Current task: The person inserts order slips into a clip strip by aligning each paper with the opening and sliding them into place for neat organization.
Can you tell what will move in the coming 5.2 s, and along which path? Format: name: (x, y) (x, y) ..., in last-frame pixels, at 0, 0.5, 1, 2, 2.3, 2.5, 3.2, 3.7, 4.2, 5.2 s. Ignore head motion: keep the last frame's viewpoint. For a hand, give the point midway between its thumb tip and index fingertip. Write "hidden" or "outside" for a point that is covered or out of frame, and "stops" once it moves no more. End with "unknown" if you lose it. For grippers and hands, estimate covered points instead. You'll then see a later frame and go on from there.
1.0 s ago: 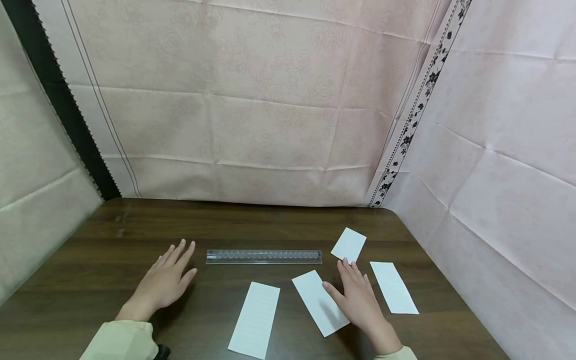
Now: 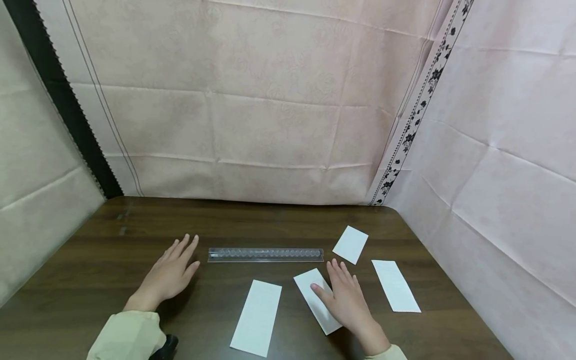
left hand: (198, 249) (200, 248) (203, 248) (207, 248) (208, 248) stops

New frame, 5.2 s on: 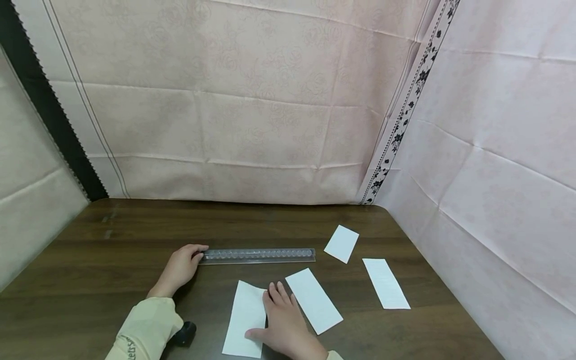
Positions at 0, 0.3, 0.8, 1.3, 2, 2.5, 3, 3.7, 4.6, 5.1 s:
white paper order slip: (247, 318) (245, 319) (242, 323) (235, 324) (237, 308) (237, 302) (237, 301) (234, 298) (231, 292) (228, 290)
right hand: (253, 312) (250, 316) (246, 317) (239, 315) (246, 305) (245, 304) (245, 301) (243, 298) (240, 293) (237, 290)

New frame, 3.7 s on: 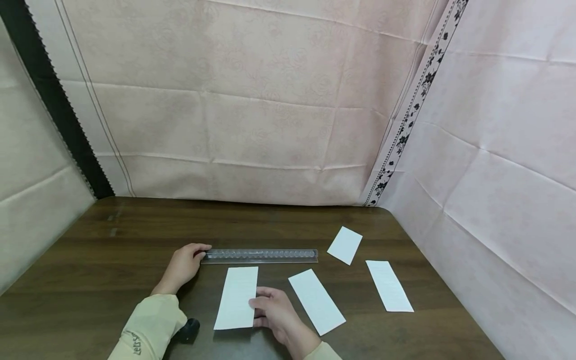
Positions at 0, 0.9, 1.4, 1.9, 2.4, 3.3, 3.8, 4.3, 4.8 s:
white paper order slip: (238, 297) (234, 291) (231, 289) (228, 287) (226, 286) (220, 283) (216, 281) (213, 280) (209, 279)
right hand: (246, 297) (243, 292) (240, 289) (237, 287) (234, 285) (228, 283) (225, 282) (221, 281) (217, 280)

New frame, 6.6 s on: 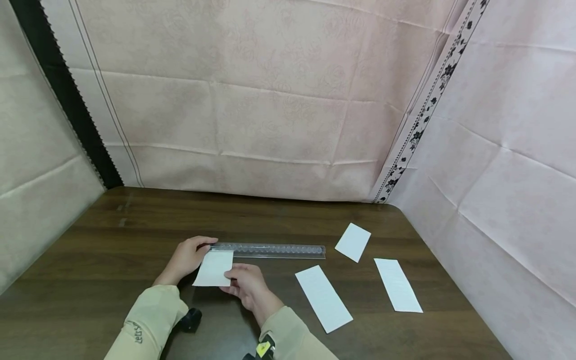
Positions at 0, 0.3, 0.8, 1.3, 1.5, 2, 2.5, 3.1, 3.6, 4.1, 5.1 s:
white paper order slip: (215, 268) (216, 268) (217, 266) (216, 266) (217, 266) (220, 265) (222, 265) (225, 265) (227, 265) (230, 264) (234, 265)
right hand: (222, 270) (225, 268) (223, 271) (222, 270) (223, 270) (226, 270) (228, 270) (230, 270) (233, 270) (236, 270) (241, 271)

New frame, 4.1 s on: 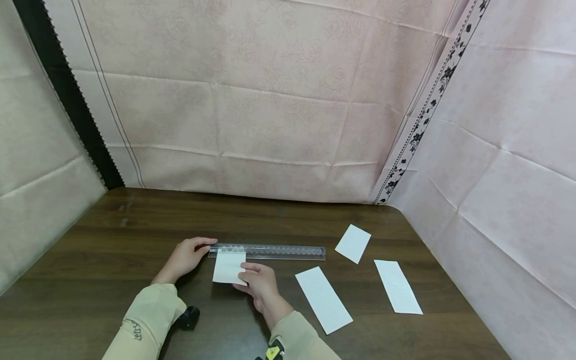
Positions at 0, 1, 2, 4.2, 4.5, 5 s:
white paper order slip: (230, 265) (234, 266) (240, 265) (247, 266) stops
right hand: (236, 271) (241, 272) (246, 272) (254, 271) stops

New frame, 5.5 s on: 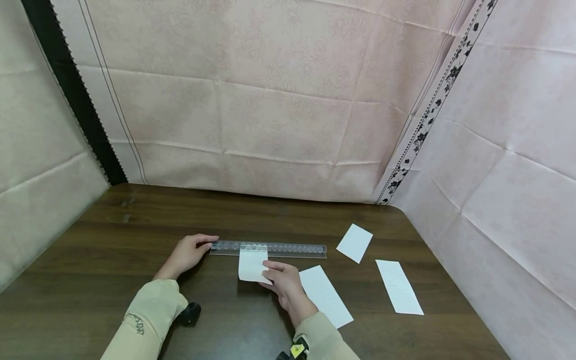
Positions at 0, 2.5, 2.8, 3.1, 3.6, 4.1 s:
white paper order slip: (253, 264) (265, 264) (266, 264) (268, 263) (272, 264) (274, 264)
right hand: (260, 269) (272, 269) (273, 269) (275, 269) (279, 269) (281, 269)

